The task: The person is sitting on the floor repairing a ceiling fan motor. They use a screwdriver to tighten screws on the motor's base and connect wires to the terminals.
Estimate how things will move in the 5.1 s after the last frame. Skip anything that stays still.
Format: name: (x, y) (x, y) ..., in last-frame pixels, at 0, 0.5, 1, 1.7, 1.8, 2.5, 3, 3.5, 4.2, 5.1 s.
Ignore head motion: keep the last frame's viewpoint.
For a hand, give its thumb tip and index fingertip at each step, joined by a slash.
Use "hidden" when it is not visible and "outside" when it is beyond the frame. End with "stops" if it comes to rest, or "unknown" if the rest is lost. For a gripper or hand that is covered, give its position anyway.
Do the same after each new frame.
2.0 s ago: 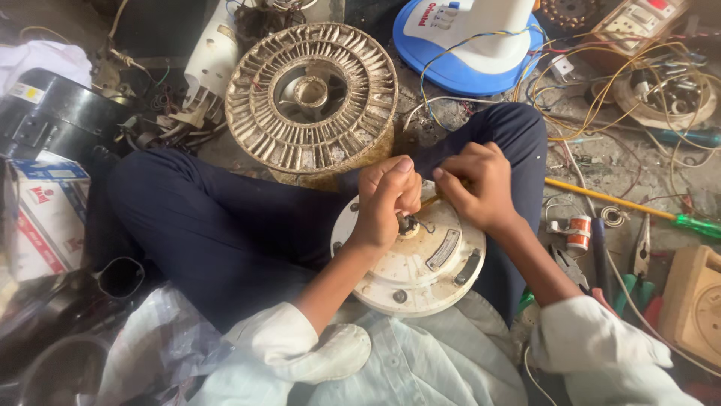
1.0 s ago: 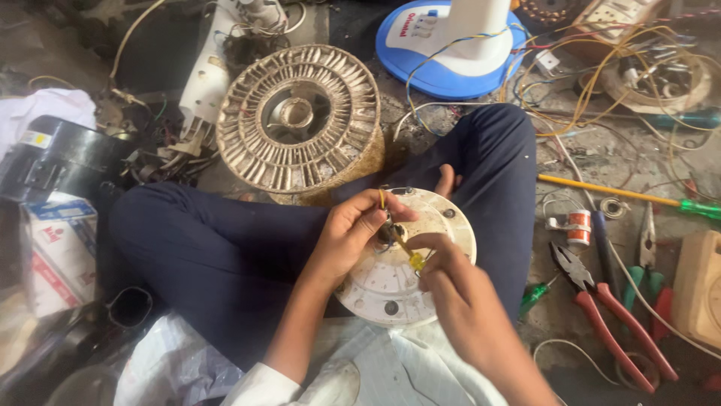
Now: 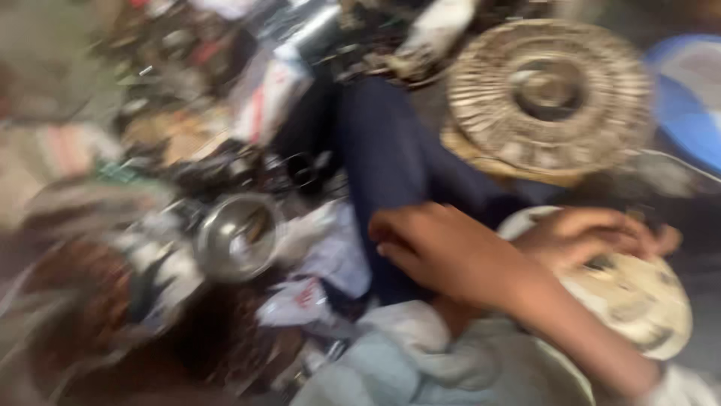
white round ceiling fan motor: (603, 288) (559, 225) (552, 237) (610, 228) (600, 228) (604, 243) (614, 244) (620, 244) stops
small yellow screwdriver: hidden hidden hidden hidden hidden (650, 266) (661, 259) (650, 250) (654, 249) (655, 259)
white plastic bag: (329, 246) (307, 194) (317, 205) (319, 210) (319, 210) (321, 216) stops
left hand: (591, 222)/(598, 219) (523, 238)/(531, 233) (547, 278)/(554, 275) (644, 199)/(648, 200) (638, 194)/(642, 195) (625, 190)/(638, 194) (635, 188)/(642, 198) stops
right hand: (389, 255)/(384, 243) (332, 234)/(331, 226) (369, 265)/(375, 260) (510, 242)/(505, 239) (531, 226)/(525, 222) (696, 309)/(693, 295) (678, 280)/(664, 250) (673, 266)/(650, 244) (673, 263)/(649, 243) (682, 262)/(653, 237)

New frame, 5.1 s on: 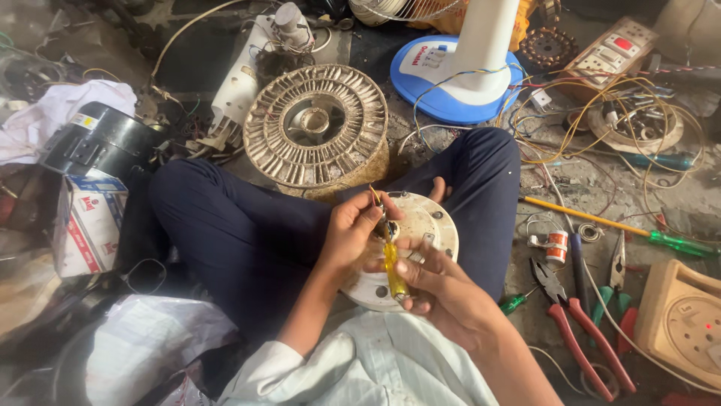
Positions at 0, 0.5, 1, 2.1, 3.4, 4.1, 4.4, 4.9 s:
white round ceiling fan motor: (394, 250) (395, 243) (387, 235) (400, 247) stops
small yellow screwdriver: (392, 265) (388, 271) (354, 288) hidden (412, 255) (405, 254) (379, 264) (337, 280)
right hand: (400, 262)/(392, 246) (390, 279)/(389, 297) (346, 299)/(351, 313) (323, 292)/(329, 281) (409, 270)/(403, 235) (398, 263)/(405, 246) (388, 260)/(382, 249) (362, 274)/(369, 251)

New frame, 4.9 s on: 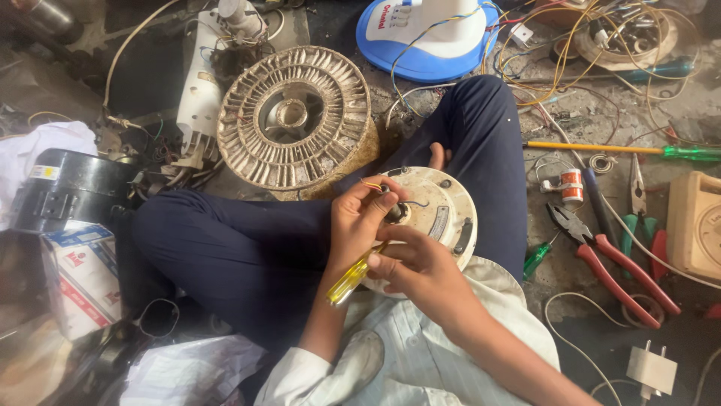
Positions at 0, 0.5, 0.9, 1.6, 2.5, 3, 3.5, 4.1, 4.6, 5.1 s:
white round ceiling fan motor: (408, 231) (409, 234) (412, 235) (409, 234) (407, 234) (406, 232) (414, 225) (413, 225) (394, 220) (382, 218)
small yellow screwdriver: (354, 275) (443, 226) (425, 236) (423, 231) (403, 261) (377, 271) (396, 273) (403, 266) (415, 216) (418, 209)
left hand: (395, 194)/(398, 191) (388, 194)/(402, 189) (391, 194)/(402, 190) (389, 195)/(400, 190) (384, 193)/(395, 195) (385, 197)/(395, 195) (398, 201)/(405, 204) (396, 197)/(404, 192) (392, 189)/(394, 184) (386, 183)/(389, 178)
right hand: (378, 265)/(381, 240) (458, 232)/(439, 217) (436, 247)/(419, 227) (433, 239)/(418, 224) (408, 253)/(386, 231) (383, 266)/(377, 264) (397, 274)/(403, 250) (396, 271)/(410, 243) (414, 225)/(417, 212) (414, 219)/(427, 207)

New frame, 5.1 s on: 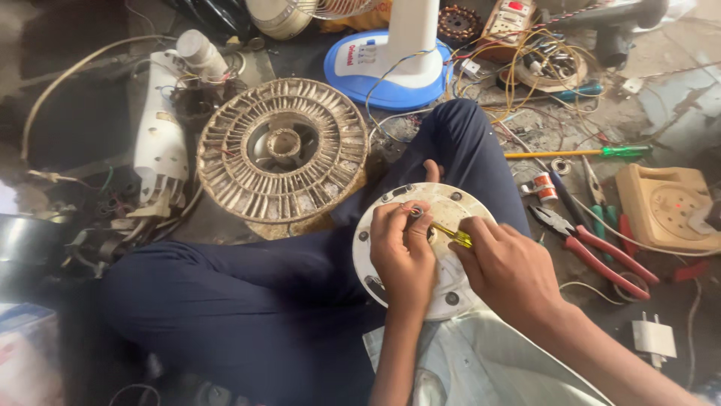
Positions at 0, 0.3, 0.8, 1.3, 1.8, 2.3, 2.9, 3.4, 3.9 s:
white round ceiling fan motor: (426, 250) (424, 258) (431, 257) (436, 253) (439, 254) (443, 259) (428, 254) (440, 258) (437, 261)
small yellow screwdriver: (456, 236) (453, 236) (462, 236) (503, 185) (435, 209) (444, 212) (425, 216) (431, 217) (437, 216)
left hand: (426, 212)/(426, 207) (430, 216)/(419, 208) (430, 217)/(423, 209) (434, 218)/(422, 210) (434, 217)/(424, 214) (433, 212)/(429, 208) (401, 210)/(404, 207) (413, 204)/(407, 207) (383, 219)/(384, 213)
right hand: (454, 247)/(465, 233) (465, 264)/(448, 234) (471, 248)/(472, 237) (489, 217)/(485, 207) (438, 224)/(445, 221) (446, 230)/(442, 217) (433, 236)/(434, 226) (435, 235)/(439, 227) (444, 240)/(443, 230)

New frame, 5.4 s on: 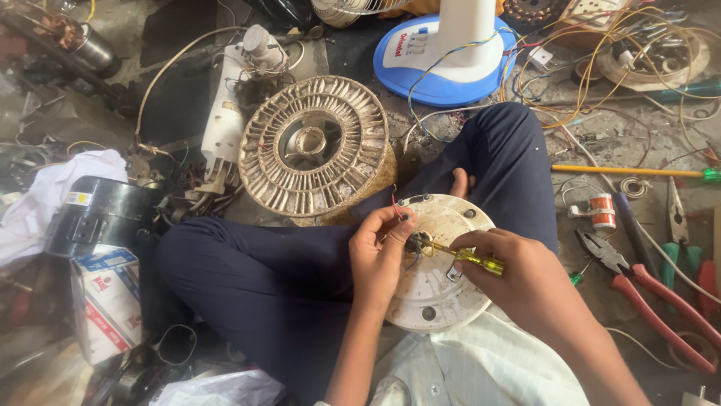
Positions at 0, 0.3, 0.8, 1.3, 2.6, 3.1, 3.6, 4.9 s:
small yellow screwdriver: (467, 256) (449, 257) (395, 301) (425, 301) (455, 241) (576, 178) (589, 225) (585, 304)
orange and white capacitor with metal clamp: (602, 212) (602, 212) (602, 212) (602, 212) (602, 212) (602, 212) (602, 212) (618, 187)
left hand: (411, 220)/(411, 214) (410, 220)/(422, 211) (411, 219)/(418, 218) (414, 232)/(422, 214) (428, 222)/(424, 211) (426, 222)/(420, 204) (438, 245)/(432, 218) (400, 192)/(399, 188)
right hand: (455, 266)/(453, 242) (446, 275)/(445, 253) (402, 310)/(402, 278) (433, 302)/(426, 272) (465, 248)/(463, 240) (594, 204)/(599, 190) (587, 243)/(597, 232) (601, 202)/(602, 185)

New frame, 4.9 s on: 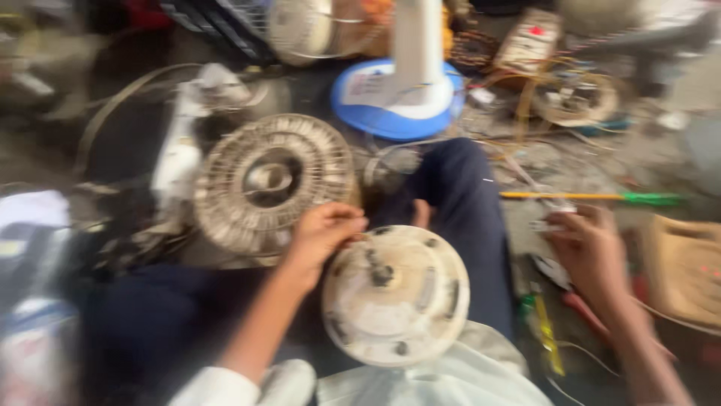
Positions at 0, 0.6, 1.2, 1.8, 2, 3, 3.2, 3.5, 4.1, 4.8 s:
white round ceiling fan motor: (395, 295) (383, 288) (392, 292) (396, 288) (384, 280) (383, 277) (381, 278) (382, 276) (377, 279) (379, 267)
small yellow screwdriver: (546, 333) (546, 333) (546, 333) (546, 333) (546, 333) (546, 333) (546, 333) (546, 333) (501, 306) (445, 272)
orange and white capacitor with metal clamp: (560, 214) (423, 271) (406, 269) (404, 262) (402, 258) (388, 235) (384, 238) (383, 235) (378, 240) (382, 234)
left hand: (356, 220)/(355, 216) (362, 256)/(366, 246) (382, 235)/(378, 220) (373, 248)/(356, 233) (378, 279)/(373, 264) (397, 264)/(372, 243) (394, 262)/(371, 247) (393, 260)/(370, 253) (390, 264)/(365, 257) (392, 262)/(369, 252)
right hand: (546, 227)/(546, 211) (414, 288)/(428, 249) (399, 286)/(411, 255) (399, 279)/(405, 247) (397, 277)/(405, 245) (395, 254)/(390, 226) (401, 251)/(392, 226) (482, 258)/(478, 243) (554, 302)/(547, 277) (470, 279)/(459, 259)

